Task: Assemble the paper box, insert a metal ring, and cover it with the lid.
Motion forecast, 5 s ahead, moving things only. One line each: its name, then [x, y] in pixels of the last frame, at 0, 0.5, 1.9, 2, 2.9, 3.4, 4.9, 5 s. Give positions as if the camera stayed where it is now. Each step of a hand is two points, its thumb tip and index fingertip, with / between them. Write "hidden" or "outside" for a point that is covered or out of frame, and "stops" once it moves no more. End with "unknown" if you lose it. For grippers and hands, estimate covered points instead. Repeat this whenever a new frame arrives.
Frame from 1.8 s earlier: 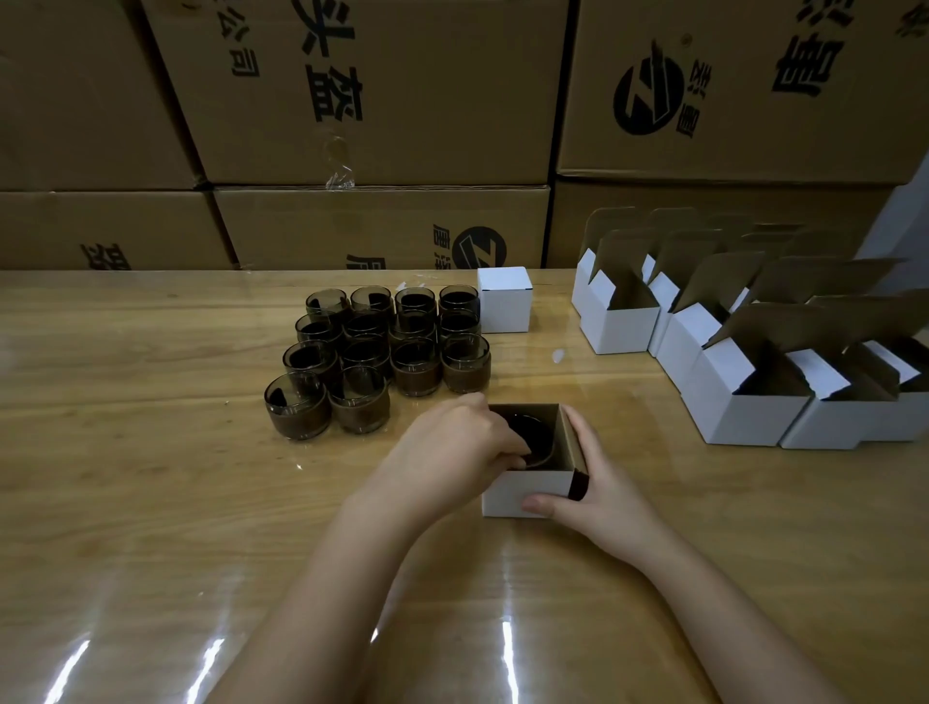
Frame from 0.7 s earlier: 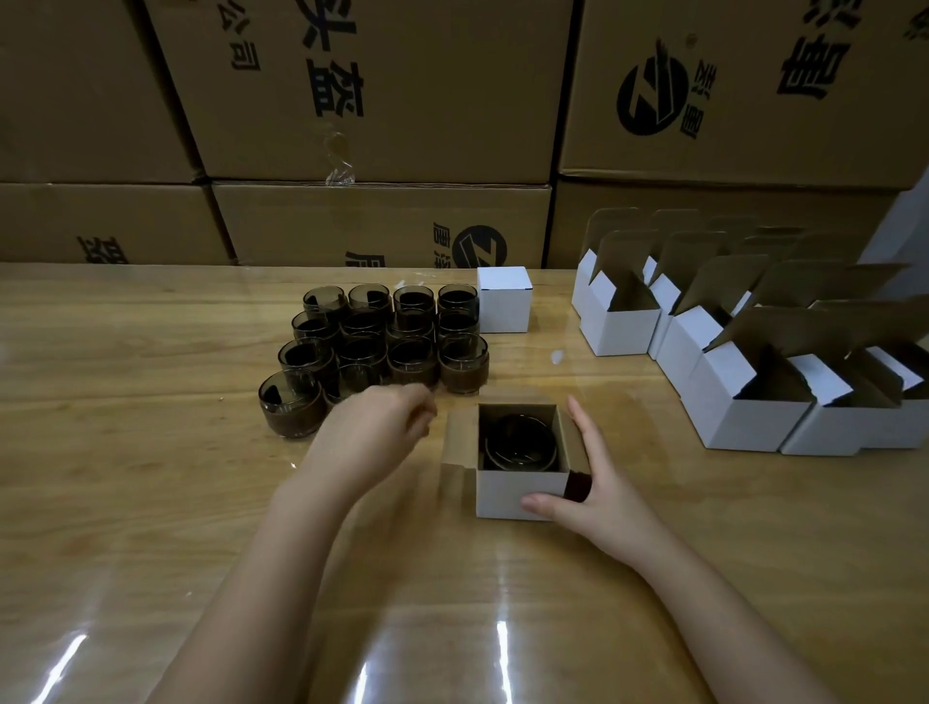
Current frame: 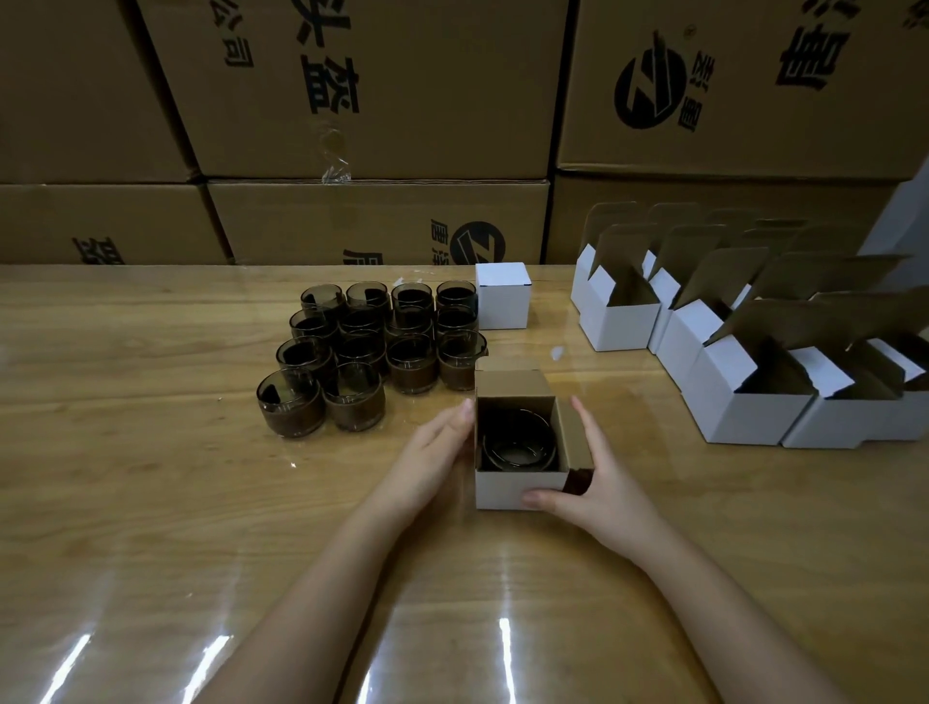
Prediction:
left hand: [474, 403]/[501, 403] [494, 426]/[505, 404] [497, 416]/[510, 389] [496, 417]/[511, 389] [490, 416]/[504, 387] [483, 414]/[487, 378] [502, 452]/[503, 418] [507, 466]/[500, 416]
right hand: [523, 502]/[569, 385] [514, 497]/[568, 385] [533, 482]/[540, 416] [533, 481]/[538, 417] [531, 480]/[533, 425] [528, 479]/[534, 423] [526, 489]/[537, 428] [528, 501]/[537, 427]

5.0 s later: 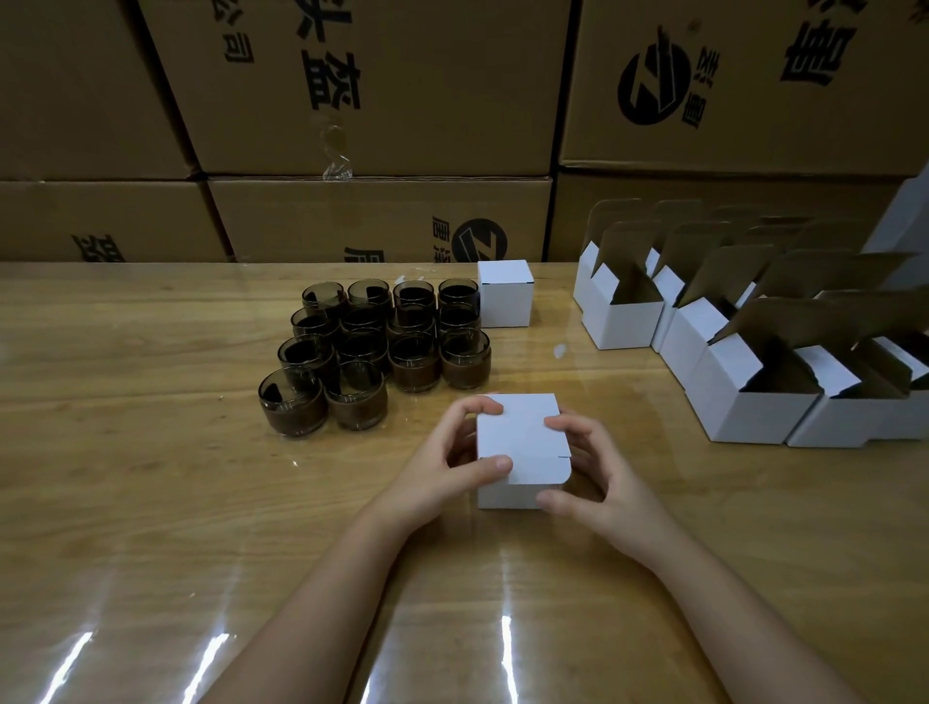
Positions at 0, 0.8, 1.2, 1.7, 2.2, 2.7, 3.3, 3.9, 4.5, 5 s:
left hand: [511, 466]/[504, 415] [515, 467]/[505, 412] [516, 477]/[505, 409] [512, 472]/[509, 408] [510, 453]/[494, 386] [510, 450]/[495, 387] [508, 443]/[494, 385] [507, 446]/[498, 383] [503, 450]/[514, 406] [508, 448]/[516, 402]
right hand: [532, 501]/[541, 426] [534, 473]/[543, 424] [535, 476]/[542, 423] [538, 467]/[542, 423] [541, 453]/[544, 417] [545, 451]/[544, 419] [548, 456]/[542, 434] [554, 445]/[536, 440] [543, 442]/[540, 443] [541, 444]/[538, 441]

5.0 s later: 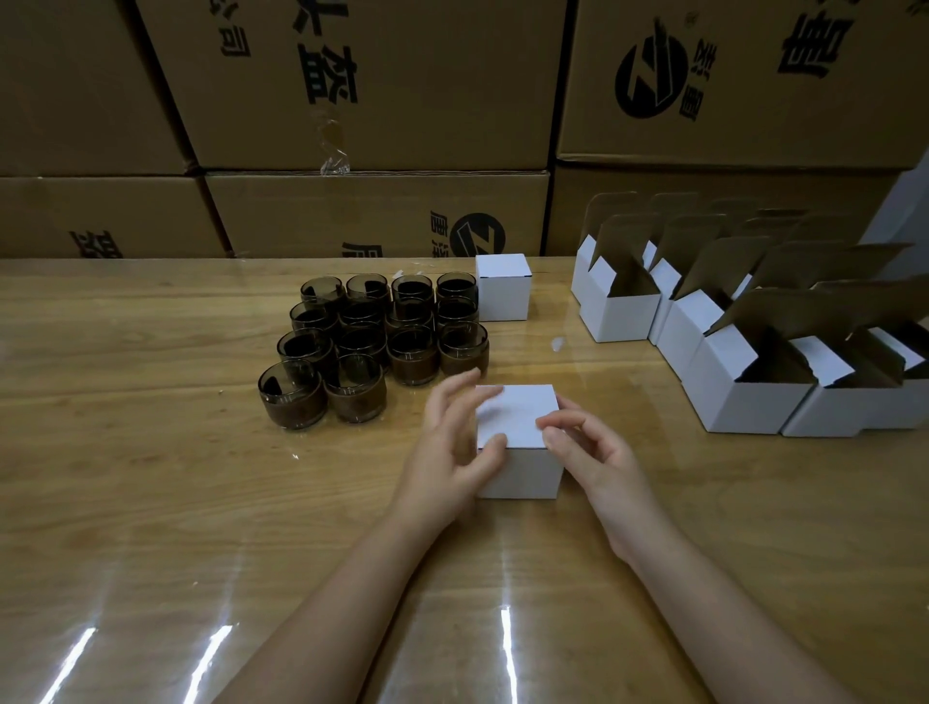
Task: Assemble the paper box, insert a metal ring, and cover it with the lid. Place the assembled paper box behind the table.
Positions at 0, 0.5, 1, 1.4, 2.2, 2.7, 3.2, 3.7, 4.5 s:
white paper box: [518, 441] [517, 439] [519, 436] [517, 432] [521, 429] [534, 331] [567, 207] [557, 252] [555, 284]
left hand: [506, 438]/[514, 393] [515, 451]/[503, 417] [522, 446]/[503, 425] [522, 451]/[502, 423] [519, 447]/[498, 428] [543, 336]/[505, 314] [568, 220]/[550, 187] [559, 261]/[552, 225] [548, 288]/[548, 255]
right hand: [539, 434]/[536, 431] [541, 446]/[532, 426] [536, 451]/[533, 427] [537, 450]/[534, 425] [543, 443]/[555, 429] [570, 425]/[565, 417] [553, 443]/[551, 437] stops

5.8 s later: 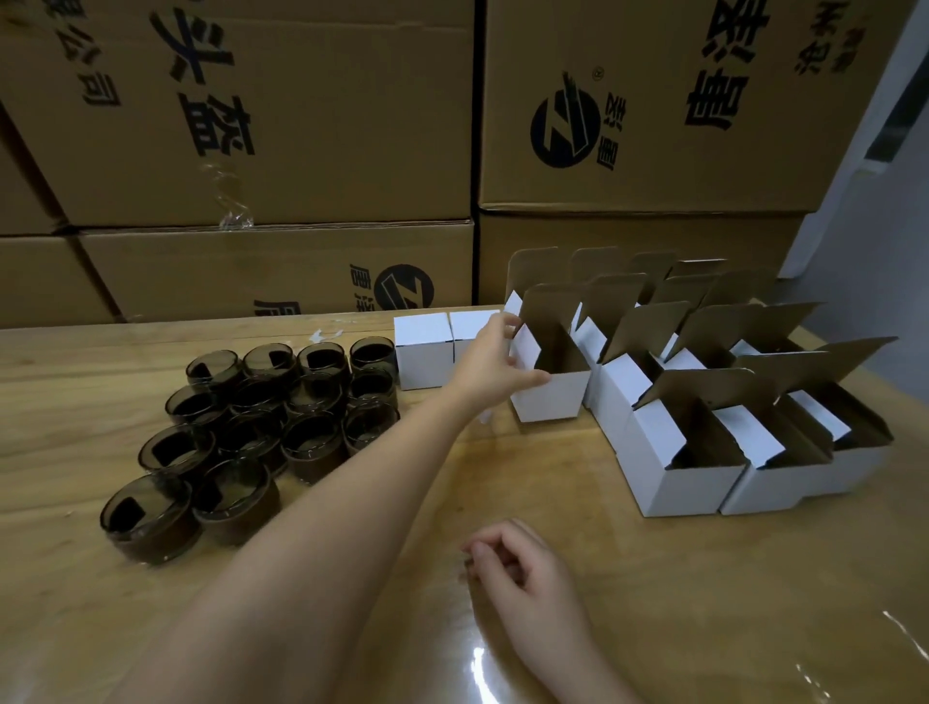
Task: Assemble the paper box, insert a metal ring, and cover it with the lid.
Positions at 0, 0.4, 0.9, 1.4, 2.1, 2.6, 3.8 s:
white paper box: [549, 373] [487, 455] [436, 532] [432, 545] stops
left hand: [553, 370]/[520, 320] [478, 459]/[446, 401] [412, 530]/[395, 461] [390, 508]/[395, 482] [355, 500]/[375, 487] [352, 524]/[366, 511] [391, 510]/[387, 517]
right hand: [474, 547]/[462, 554] [525, 516]/[513, 509] [465, 540]/[473, 501] [467, 530]/[461, 516] [474, 524]/[472, 552] [478, 524]/[477, 551] [454, 536]/[471, 492]

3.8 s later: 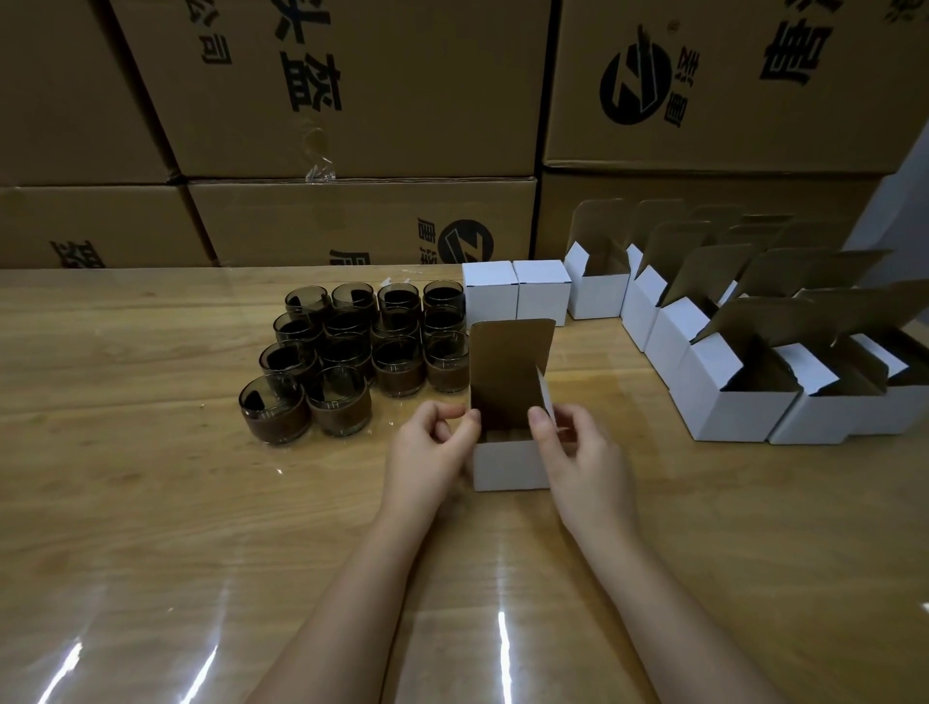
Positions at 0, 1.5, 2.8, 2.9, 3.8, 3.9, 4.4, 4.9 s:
left hand: [471, 411]/[468, 417] [473, 416]/[476, 411] [470, 422]/[477, 375] [472, 421]/[478, 374] [472, 417]/[478, 368] [475, 417]/[481, 366] [478, 419]/[488, 381] [519, 452]/[489, 380]
right hand: [536, 416]/[541, 400] [573, 422]/[560, 411] [554, 418]/[555, 420] [555, 418]/[556, 419] [554, 417]/[553, 417] [552, 417]/[553, 417] [548, 416]/[550, 399] [540, 419]/[533, 389]

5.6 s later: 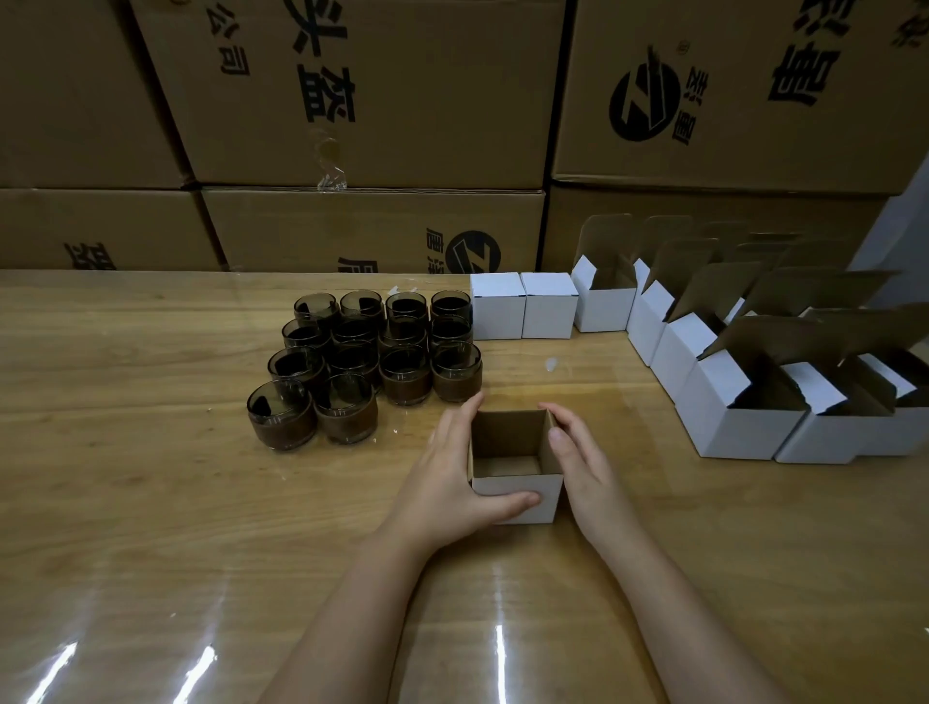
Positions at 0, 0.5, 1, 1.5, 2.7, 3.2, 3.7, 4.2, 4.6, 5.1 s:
dark glass cup with brown band: [347, 409] [347, 409] [347, 409] [349, 407] [515, 409] [518, 435] [514, 443] stops
left hand: [542, 500]/[490, 383] [538, 494]/[485, 385] [530, 504]/[477, 377] [347, 416]/[345, 399] [501, 419]/[516, 398] [524, 447]/[531, 430] [519, 459]/[522, 459] [516, 482]/[514, 470] [505, 441]/[498, 453] [508, 453]/[497, 426]
right hand: [550, 430]/[536, 400] [505, 472]/[532, 393] [497, 487]/[536, 385] stops

